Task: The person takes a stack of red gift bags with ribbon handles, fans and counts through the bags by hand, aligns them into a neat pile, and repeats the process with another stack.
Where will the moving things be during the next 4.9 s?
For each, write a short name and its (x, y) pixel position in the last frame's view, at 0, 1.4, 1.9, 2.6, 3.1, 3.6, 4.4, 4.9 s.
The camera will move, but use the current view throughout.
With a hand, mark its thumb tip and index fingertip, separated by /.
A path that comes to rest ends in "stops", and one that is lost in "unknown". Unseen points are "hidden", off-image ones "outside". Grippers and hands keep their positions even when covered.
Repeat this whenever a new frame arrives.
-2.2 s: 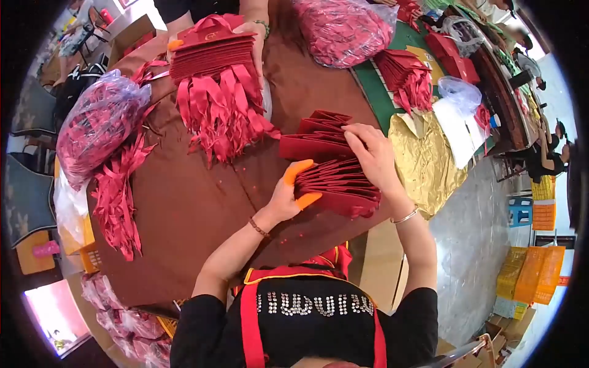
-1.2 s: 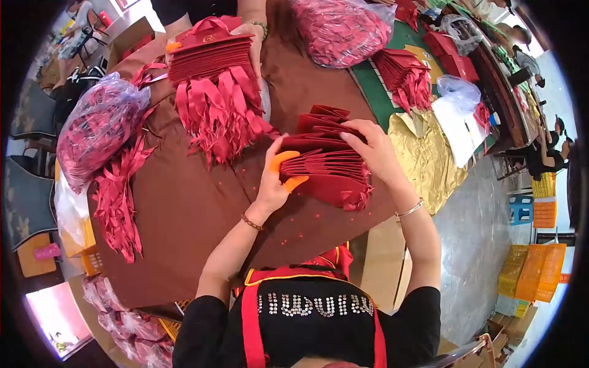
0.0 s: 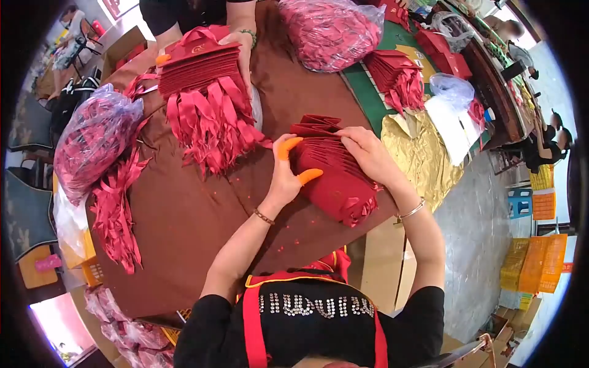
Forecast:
stack of red gift bags: (331, 169) (331, 163) (327, 172) (332, 176) (333, 178) (310, 161) (314, 175) (319, 174)
left hand: (320, 172)/(299, 137) (310, 175)/(302, 147) (311, 182)/(299, 147) (315, 189)/(297, 134) (318, 199)/(313, 147) (304, 177)/(279, 137) (304, 204)/(278, 141) (306, 200)/(284, 142)
right hand: (346, 142)/(340, 135) (354, 130)/(345, 129) (337, 148)/(337, 149) (397, 173)/(387, 148) (393, 166)/(378, 139) (340, 192)/(344, 137) (321, 209)/(359, 143) (325, 200)/(361, 140)

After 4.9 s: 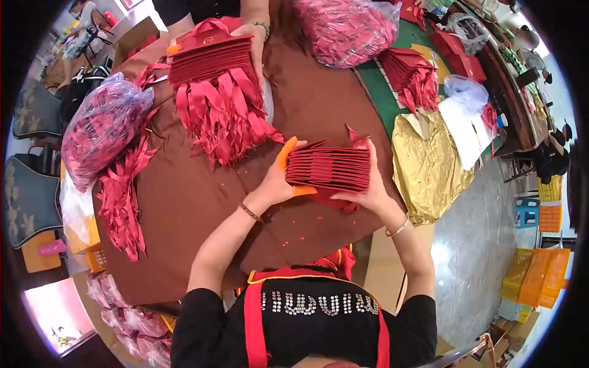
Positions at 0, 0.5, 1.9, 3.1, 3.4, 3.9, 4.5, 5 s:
stack of red gift bags: (329, 170) (330, 168) (337, 171) (339, 180) (342, 169) (353, 177) stops
left hand: (313, 196)/(295, 136) (312, 182)/(298, 145) (319, 187)/(314, 149) (337, 191)/(317, 153) (341, 182)/(319, 149) (329, 197)/(346, 150) (340, 191)/(344, 150) (336, 181)/(348, 141)
right hand: (333, 197)/(372, 138) (344, 176)/(362, 141) (341, 189)/(366, 156) (346, 205)/(365, 162) (353, 185)/(364, 152) (356, 191)/(365, 160) (355, 197)/(373, 151) (359, 183)/(371, 155)

